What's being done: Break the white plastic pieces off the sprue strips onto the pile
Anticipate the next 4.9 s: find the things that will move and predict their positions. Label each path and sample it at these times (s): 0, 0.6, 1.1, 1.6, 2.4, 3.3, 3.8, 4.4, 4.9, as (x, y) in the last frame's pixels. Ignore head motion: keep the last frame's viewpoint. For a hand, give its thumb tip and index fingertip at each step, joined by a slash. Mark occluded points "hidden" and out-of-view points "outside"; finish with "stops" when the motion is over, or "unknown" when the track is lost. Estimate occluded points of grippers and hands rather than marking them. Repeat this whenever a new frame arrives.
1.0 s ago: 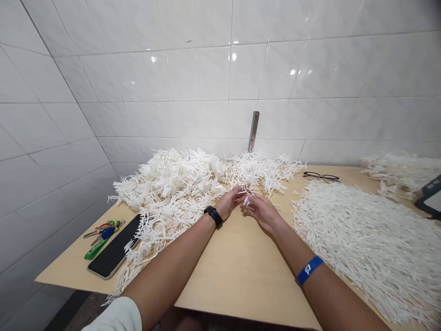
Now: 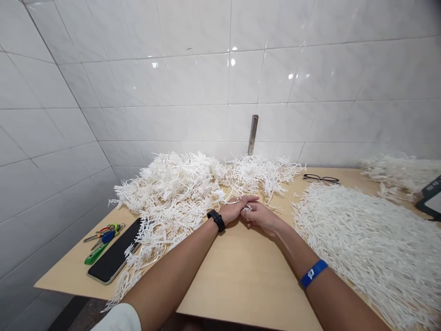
small white plastic sprue strip: (247, 208) (250, 202) (249, 203) (237, 198) (242, 207) (240, 205) (242, 203) (245, 203) (246, 204)
right hand: (240, 212)/(244, 214) (241, 207)/(247, 213) (239, 205)/(246, 214) (238, 212)/(244, 222) (240, 200)/(241, 212) (238, 205)/(245, 216) (243, 199)/(246, 207) (243, 198)/(244, 203) (241, 201)/(244, 210)

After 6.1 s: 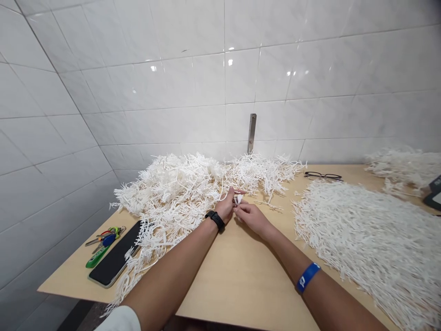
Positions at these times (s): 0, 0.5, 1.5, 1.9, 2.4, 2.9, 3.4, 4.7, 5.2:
small white plastic sprue strip: (238, 199) (242, 204) (238, 202) (239, 204) (237, 206) (237, 208) hidden hidden hidden
tangled bunch of white plastic sprues: hidden hidden hidden hidden hidden hidden hidden (232, 204) (267, 240)
left hand: (232, 185)/(245, 191) (244, 190)/(256, 198) (236, 187)/(249, 194) (237, 187)/(246, 195) (234, 186)/(244, 192) (225, 184)/(235, 192) (219, 182)/(231, 187) (247, 206)/(251, 204) (257, 241)/(262, 229)
right hand: (234, 209)/(241, 220) (238, 200)/(240, 211) (238, 200)/(239, 207) (235, 207)/(240, 216) (235, 209)/(240, 222) (236, 211)/(238, 224) (252, 205)/(240, 200) (282, 246)/(275, 225) (272, 253)/(275, 222)

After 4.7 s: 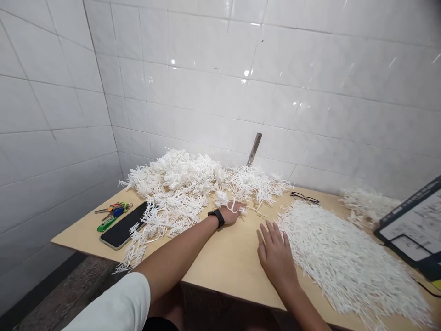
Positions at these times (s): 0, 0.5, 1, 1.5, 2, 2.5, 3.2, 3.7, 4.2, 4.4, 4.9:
tangled bunch of white plastic sprues: (231, 202) (256, 233) (259, 278) stops
left hand: (241, 207)/(244, 207) (244, 236)/(249, 228) (233, 252)/(233, 234) (226, 246)/(224, 226) (223, 249)/(223, 226) (224, 248)/(223, 225) (224, 248)/(224, 227) (225, 248)/(225, 227) (226, 253)/(228, 231) (224, 249)/(229, 232) (214, 241)/(215, 222)
right hand: (264, 243)/(261, 227) (256, 246)/(263, 222) (262, 244)/(257, 247) (271, 239)/(264, 242) (269, 239)/(262, 243) (268, 241)/(260, 247) (266, 239)/(260, 245) (267, 240)/(260, 246) (266, 242)/(260, 248) (269, 242)/(262, 247) (272, 243)/(266, 244)

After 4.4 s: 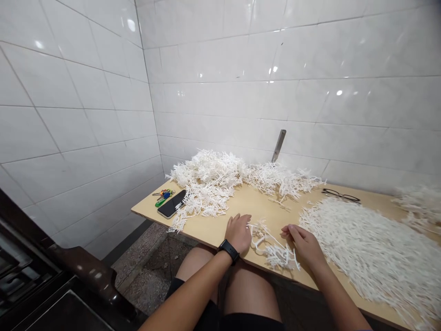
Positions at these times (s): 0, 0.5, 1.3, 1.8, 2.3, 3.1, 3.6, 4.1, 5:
tangled bunch of white plastic sprues: (275, 249) (275, 249) (266, 229) (264, 229) (266, 231) (261, 252) (243, 228) (256, 235) (267, 249)
left hand: (246, 229)/(251, 217) (237, 221)/(238, 207) (244, 230)/(251, 219) (249, 224)/(254, 221) (262, 239)/(265, 228) (256, 223)/(256, 236) (249, 209)/(247, 221) (254, 218)/(253, 225) (262, 232)/(264, 231)
right hand: (288, 226)/(282, 232) (291, 226)/(286, 229) (271, 236)/(274, 244) (272, 239)/(273, 252) (272, 246)/(276, 262) (279, 270)/(286, 295) (304, 251)/(299, 257) (299, 253)/(294, 252) (281, 258)/(283, 281)

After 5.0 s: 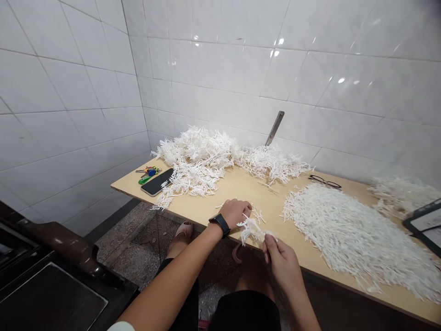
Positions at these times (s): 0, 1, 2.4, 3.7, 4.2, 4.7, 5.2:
tangled bunch of white plastic sprues: (252, 228) (254, 215) (246, 228) (254, 226) (257, 221) (255, 218) (247, 235)
left hand: (248, 212)/(251, 212) (244, 211)/(250, 202) stops
right hand: (265, 236)/(264, 256) (267, 211)/(268, 208) (253, 248)/(257, 264) (257, 235)/(265, 256) (280, 239)/(276, 248) (268, 219)/(268, 224) (260, 264)/(271, 288)

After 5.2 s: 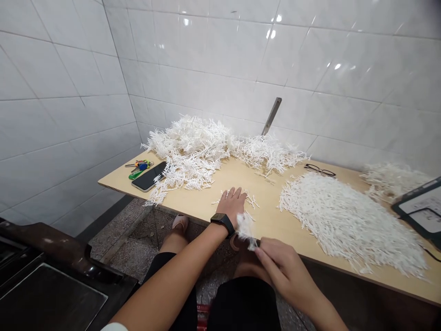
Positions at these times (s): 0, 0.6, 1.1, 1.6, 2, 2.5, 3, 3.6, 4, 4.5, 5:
tangled bunch of white plastic sprues: (246, 228) (255, 210) (254, 212) (256, 209) (254, 210) (256, 223) (256, 208) (254, 208) (252, 208) (253, 208) (254, 212)
right hand: (260, 258)/(272, 281) (292, 206)/(289, 208) (262, 218)/(268, 229) (313, 223)/(311, 231) (284, 207)/(279, 206) (270, 226)/(286, 240) (298, 208)/(297, 219) (284, 205)/(278, 201) (260, 209)/(262, 220) (263, 211)/(271, 217) (264, 214)/(270, 226)

